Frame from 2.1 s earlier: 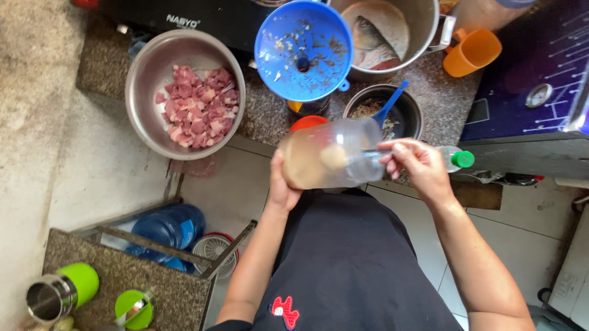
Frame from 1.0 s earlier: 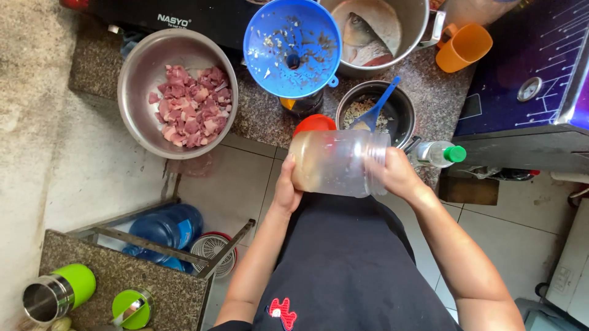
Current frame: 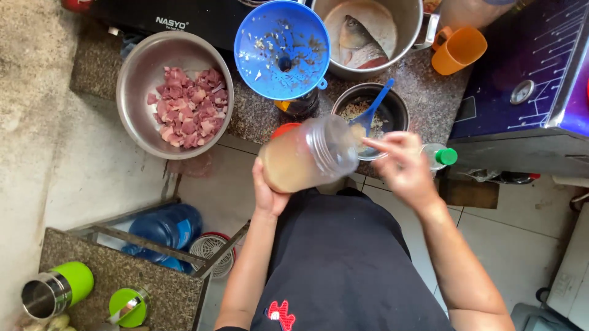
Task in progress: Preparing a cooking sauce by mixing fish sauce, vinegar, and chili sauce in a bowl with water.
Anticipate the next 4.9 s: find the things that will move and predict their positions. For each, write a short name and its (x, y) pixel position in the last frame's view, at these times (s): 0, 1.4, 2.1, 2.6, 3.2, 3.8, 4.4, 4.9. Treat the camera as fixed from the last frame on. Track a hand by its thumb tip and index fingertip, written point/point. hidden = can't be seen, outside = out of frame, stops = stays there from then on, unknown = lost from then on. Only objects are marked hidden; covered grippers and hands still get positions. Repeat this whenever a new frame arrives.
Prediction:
clear plastic sugar jar: (308, 154) (276, 233) (316, 94) (312, 99) hidden hidden hidden hidden
red jar lid: (285, 130) (295, 218) (331, 91) (308, 94) hidden hidden hidden hidden
clear vinegar bottle with green cap: (431, 157) (431, 157) (431, 157) (431, 157) (431, 157) (316, 220) (282, 210) (274, 212)
left hand: (254, 159)/(277, 146) (249, 257)/(257, 240) (299, 236)/(287, 230) (298, 226)/(290, 220) (270, 219)/(260, 206) (342, 225)/(335, 186) (305, 217)/(301, 186) (295, 215)/(298, 187)
right hand: (380, 153)/(379, 135) (283, 217)/(287, 202) (315, 98)/(331, 95) (310, 106)/(318, 101) (298, 194)/(290, 192) (338, 221)/(345, 200) (321, 199)/(318, 177) (316, 214)/(318, 194)

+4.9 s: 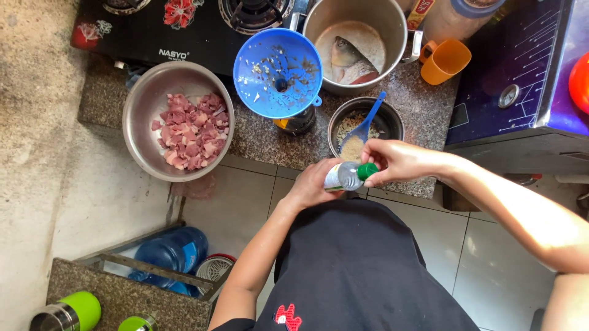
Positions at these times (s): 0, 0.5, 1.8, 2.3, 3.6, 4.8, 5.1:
clear vinegar bottle with green cap: (341, 177) (334, 179) (326, 166) (322, 173) (331, 182) stops
blue plastic spoon: (366, 123) (366, 123) (359, 120) (411, 152) (390, 153) stops
left hand: (342, 192)/(343, 161) (331, 192)/(335, 165) (333, 181)/(322, 147) (333, 176)/(328, 162) (337, 175)/(338, 178) (339, 180)/(336, 179) (339, 179)/(335, 179)
right hand: (369, 187)/(367, 165) (362, 190)/(360, 167) (347, 125)/(355, 109) (404, 156)/(406, 154) (413, 158)/(400, 155) (413, 162)/(401, 159) (414, 162)/(402, 159)

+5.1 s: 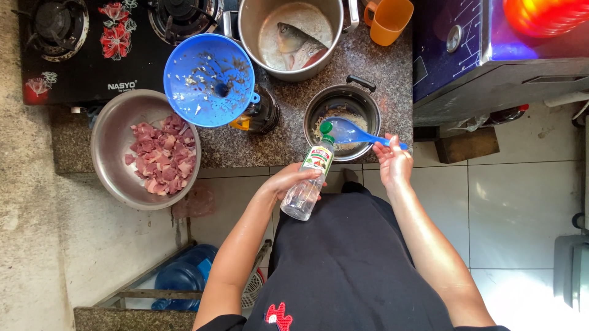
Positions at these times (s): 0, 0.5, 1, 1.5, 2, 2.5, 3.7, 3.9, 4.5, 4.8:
clear vinegar bottle with green cap: (309, 177) (310, 177) (311, 178) (312, 178) (311, 181) (311, 181) (320, 162) (326, 164) (330, 225) (310, 242)
left hand: (319, 171)/(320, 172) (320, 170)/(322, 171) (321, 170)/(322, 170) (322, 172)/(324, 171) (323, 177)/(324, 172) (322, 178)/(323, 174) (324, 183)/(312, 151) (329, 182)/(319, 148) (330, 232)/(327, 212) (312, 248)/(302, 230)
right hand: (398, 136)/(387, 136) (391, 141)/(387, 138) (398, 139)/(387, 137) (401, 137)/(390, 136) (402, 135)/(392, 135) (403, 133)/(392, 133) (391, 120)/(384, 119) (383, 149)/(385, 134) (351, 221)/(339, 217) (324, 249)/(320, 245)

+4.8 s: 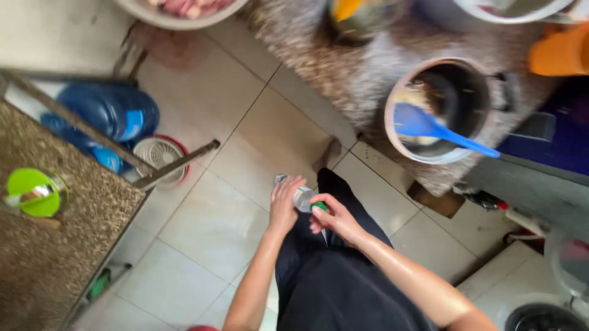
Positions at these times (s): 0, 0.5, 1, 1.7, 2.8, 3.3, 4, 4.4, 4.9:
clear vinegar bottle with green cap: (302, 198) (394, 112) (387, 79) hidden hidden hidden hidden hidden hidden
blue plastic spoon: (440, 132) (440, 132) (440, 132) (440, 132) (440, 132) (440, 132) (440, 132) (392, 41) (379, 55)
large chili sauce bottle: hidden hidden hidden hidden outside outside (300, 60) (265, 79) (270, 82)
yellow bottle cap: hidden hidden hidden hidden hidden hidden outside (471, 18) (411, 93)
left hand: (295, 204)/(301, 182) (311, 223)/(298, 208) (308, 187)/(297, 176) (307, 186)/(295, 176) outside outside outside outside/(324, 26) outside/(338, 33)
right hand: (316, 210)/(311, 205) (394, 118)/(395, 123) (393, 71)/(397, 72) (355, 144)/(370, 128) unknown

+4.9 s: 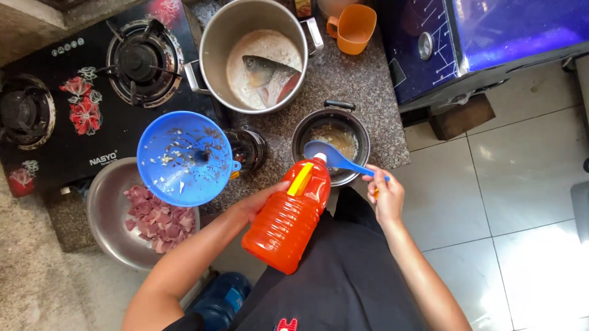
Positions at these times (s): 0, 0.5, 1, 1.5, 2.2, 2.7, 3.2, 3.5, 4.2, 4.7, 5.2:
blue plastic spoon: (342, 162) (346, 160) (351, 158) (346, 158) (346, 162) (342, 165) (344, 161) (347, 163) (344, 165) (348, 164) (349, 176)
left hand: (286, 181)/(305, 196) (289, 186)/(302, 198) (287, 181)/(303, 197) (286, 185)/(303, 200) (284, 190)/(295, 200) (282, 191)/(299, 203) (285, 193)/(299, 204) (285, 192)/(298, 202) (286, 192)/(303, 203) (290, 197)/(303, 206) (288, 198)/(297, 192)
right hand: (380, 171)/(369, 167) (380, 165)/(367, 163) (369, 173)/(365, 167) (379, 166)/(370, 162) (374, 163)/(364, 160) (364, 169)/(359, 165) (377, 166)/(365, 163) (368, 172)/(362, 166) (383, 169)/(371, 167) (383, 169)/(372, 167) (389, 181)/(387, 178)

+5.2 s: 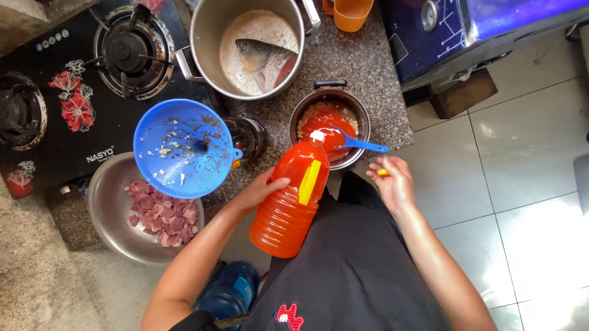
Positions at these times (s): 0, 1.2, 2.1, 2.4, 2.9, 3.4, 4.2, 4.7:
large chili sauce bottle: (291, 198) (291, 196) (284, 215) (321, 248) (364, 116) (353, 25) (359, 29) hidden
yellow bottle cap: (382, 172) hidden (298, 203) (333, 234) (376, 96) outside hidden hidden
left hand: (286, 179)/(294, 173) (284, 216)/(272, 175) (298, 231)/(256, 208) (337, 265)/(285, 259) (392, 234)/(370, 232) (365, 196)/(353, 195) (339, 182)/(334, 180) (341, 164)/(328, 160)
right hand: (389, 159)/(387, 156) (318, 201)/(307, 195) (319, 225)/(320, 205) (349, 252)/(343, 231) (381, 119)/(378, 112) (370, 34)/(366, 35) (358, 40)/(366, 36) (370, 153)/(365, 141)

